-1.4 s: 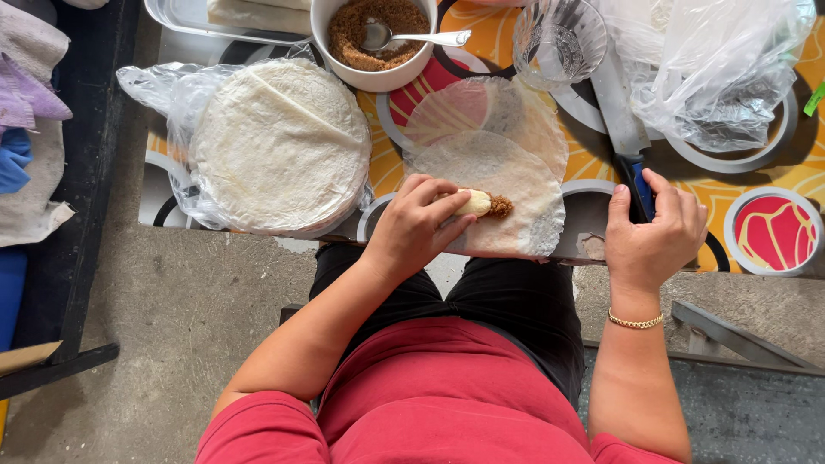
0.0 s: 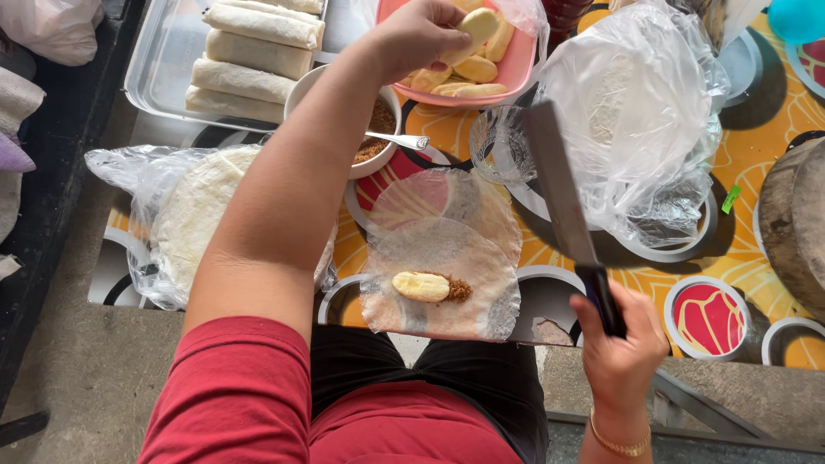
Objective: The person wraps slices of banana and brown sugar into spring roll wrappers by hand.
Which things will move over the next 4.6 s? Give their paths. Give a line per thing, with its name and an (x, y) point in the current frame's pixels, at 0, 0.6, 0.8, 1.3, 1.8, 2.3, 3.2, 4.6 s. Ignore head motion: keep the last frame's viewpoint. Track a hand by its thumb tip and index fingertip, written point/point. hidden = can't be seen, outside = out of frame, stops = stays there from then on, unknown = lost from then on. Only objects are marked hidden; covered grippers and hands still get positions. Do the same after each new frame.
kitchen knife with blue and black handle: (575, 229) (543, 147) (540, 144) (535, 143) (598, 194) (574, 235) stops
banana piece: (474, 30) (470, 48) (468, 49) (464, 59) (439, 66) (485, 259) (475, 282) (462, 288)
spring roll wrapper with brown sugar filling: (442, 264) (442, 264) (442, 264) (442, 264) (442, 264) (442, 264) (442, 264) (413, 299)
left hand: (468, 41)/(473, 30) (479, 45)/(484, 45) (478, 45)/(484, 46) (469, 53)/(479, 39) (450, 84)/(453, 54) (488, 268)/(490, 244) (411, 296)/(417, 275) (389, 313)/(386, 304)
right hand: (574, 299)/(604, 282) (557, 207)/(583, 191) (557, 203)/(580, 182) (554, 201)/(573, 179) (613, 247)/(614, 233) (524, 281)/(530, 254) (488, 283)/(489, 271) (485, 324)/(483, 313)

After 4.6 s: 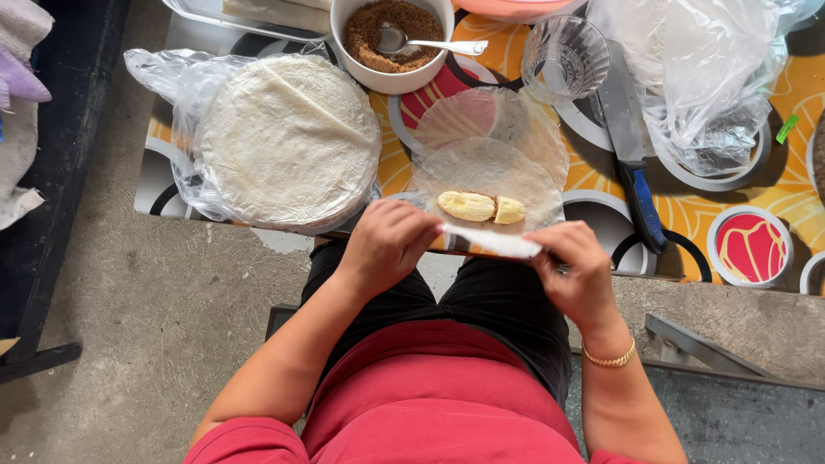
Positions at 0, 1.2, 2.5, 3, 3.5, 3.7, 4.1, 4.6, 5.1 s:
spring roll wrapper with brown sugar filling: (490, 184) (512, 178) (500, 164) (485, 170) (499, 157) (502, 160) (541, 161) (538, 157) (531, 160)
left hand: (439, 230)/(436, 222) (484, 240)/(487, 210) (478, 169)/(478, 142) (424, 187)/(419, 177) (443, 183)/(447, 174) (448, 190)/(468, 164) (489, 202)/(508, 160) (536, 217)/(538, 168) (529, 218)/(539, 167)
right hand: (531, 245)/(530, 233) (502, 227)/(506, 216) (486, 176)/(487, 169) (444, 175)/(484, 167) (456, 172)/(472, 162) (475, 176)/(484, 152) (558, 197)/(558, 176) (558, 180)/(561, 173) (545, 183)/(562, 177)

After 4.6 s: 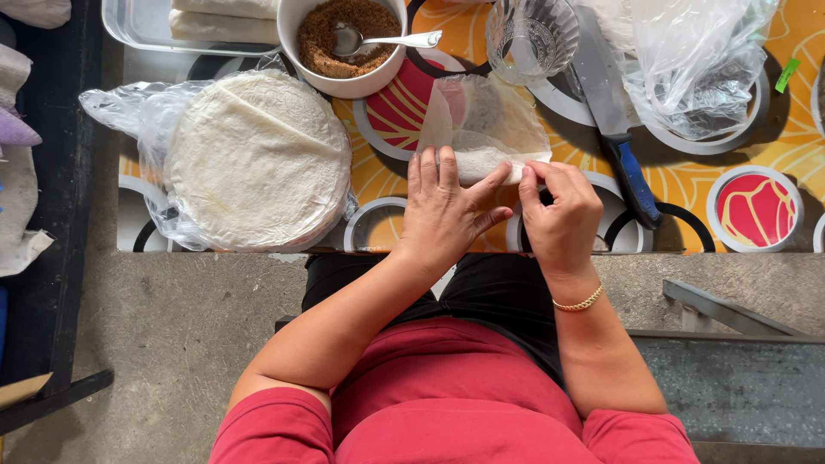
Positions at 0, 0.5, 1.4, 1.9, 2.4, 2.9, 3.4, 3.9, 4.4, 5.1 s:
spring roll wrapper with brown sugar filling: (482, 159) (481, 162) (474, 164) (472, 167) (470, 174) (474, 172) (477, 179) (473, 186) (481, 182) (477, 169)
left hand: (510, 210)/(507, 159) (503, 212)/(506, 160) (483, 206)/(498, 152) (438, 194)/(456, 154) (419, 197)/(452, 167) (423, 185)/(452, 164) (426, 194)/(451, 172) (453, 216)/(467, 171) (464, 195)/(476, 179) (465, 179)/(461, 151)
right hand: (527, 171)/(529, 163) (515, 175)/(531, 167) (504, 178)/(505, 154) (501, 195)/(498, 160) (526, 190)/(492, 170) (530, 172)/(504, 169) (507, 195)/(502, 160) (505, 205)/(487, 179) (520, 186)/(498, 164) (508, 159)/(502, 146)

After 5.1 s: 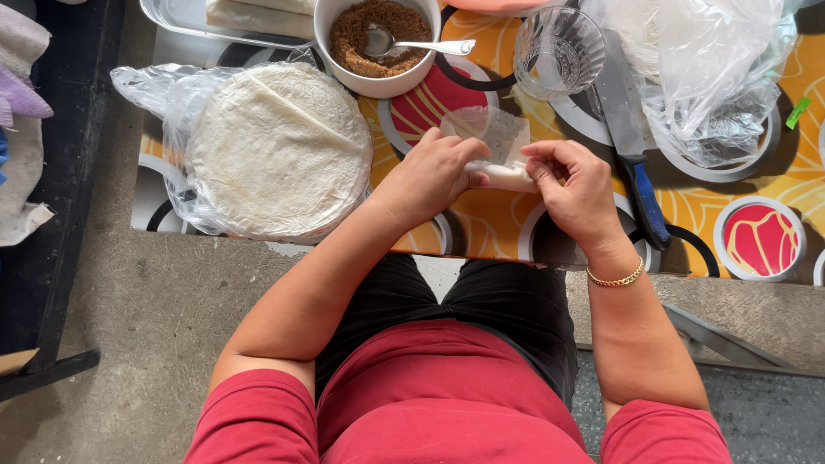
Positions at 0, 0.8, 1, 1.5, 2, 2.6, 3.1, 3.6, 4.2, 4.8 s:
spring roll wrapper with brown sugar filling: (499, 173) (494, 169) (490, 169) (485, 196) (482, 201) (484, 200) (459, 199) (485, 206) (487, 180) (490, 168)
left hand: (486, 182)/(484, 154) (480, 192)/(478, 160) (473, 192)/(481, 153) (481, 231)/(491, 189) (501, 239)/(511, 201) (498, 237)/(485, 190) (484, 231)/(474, 193) (452, 229)/(481, 191) (448, 170)/(453, 158) (460, 184)/(474, 152)
right hand: (530, 165)/(525, 152) (520, 180)/(518, 161) (514, 187)/(512, 156) (532, 184)/(523, 161) (523, 89)/(542, 54) (509, 211)/(512, 139) (455, 215)/(432, 146) (499, 192)/(503, 112) (527, 172)/(525, 162) (512, 186)/(513, 163)

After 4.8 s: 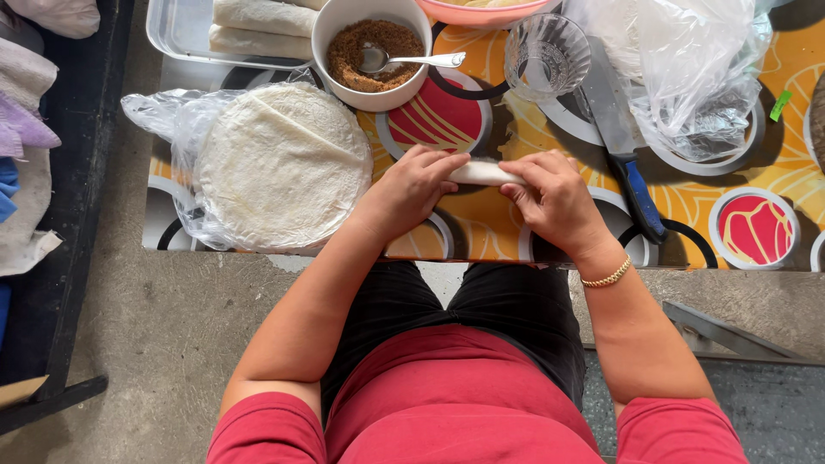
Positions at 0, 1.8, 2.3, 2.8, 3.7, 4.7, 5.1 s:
spring roll wrapper with brown sugar filling: (481, 173) outside outside outside hidden hidden hidden
thin white spring roll wrapper: (284, 166) (284, 166) (284, 166) (284, 166) (284, 166) (294, 212) (291, 223)
left hand: (453, 188)/(465, 157) outside outside outside (286, 197)/(275, 178) (298, 217)/(306, 214) (309, 244)/(282, 234)
right hand: (503, 190)/(503, 167) (491, 210)/(504, 176) (490, 210)/(497, 181) (495, 204)/(503, 176) (390, 166)/(387, 150) (370, 216)/(352, 176) (348, 250)/(332, 247)

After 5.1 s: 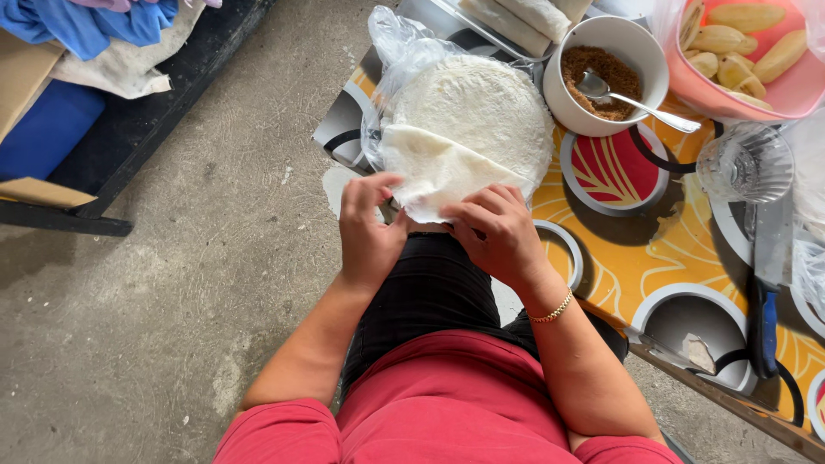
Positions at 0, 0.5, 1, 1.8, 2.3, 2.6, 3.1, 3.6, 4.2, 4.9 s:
thin white spring roll wrapper: (445, 174) (429, 172) (435, 182) (567, 237) (619, 249) (619, 253) (528, 188) (594, 240) (643, 275) (636, 170)
thin white spring roll wrapper: (454, 174) (425, 173) (433, 182) (589, 232) (706, 251) (716, 249) (782, 286) outside stops
left hand: (414, 202)/(397, 181) (406, 201)/(411, 182) (428, 211)/(431, 189) (562, 252)/(570, 228) (600, 238)/(595, 228) (585, 206)/(579, 205) (507, 133)/(522, 129) (550, 188)/(574, 194) (571, 253)/(580, 242) (561, 182)/(574, 185)
right hand: (454, 223)/(448, 213) (433, 215)/(436, 200) (442, 209)/(444, 198) (603, 232)/(606, 224) (698, 264)/(698, 260) (713, 261)/(711, 257) outside/(823, 287) (615, 255)/(623, 232) (709, 275)/(730, 258) (660, 232)/(664, 223)

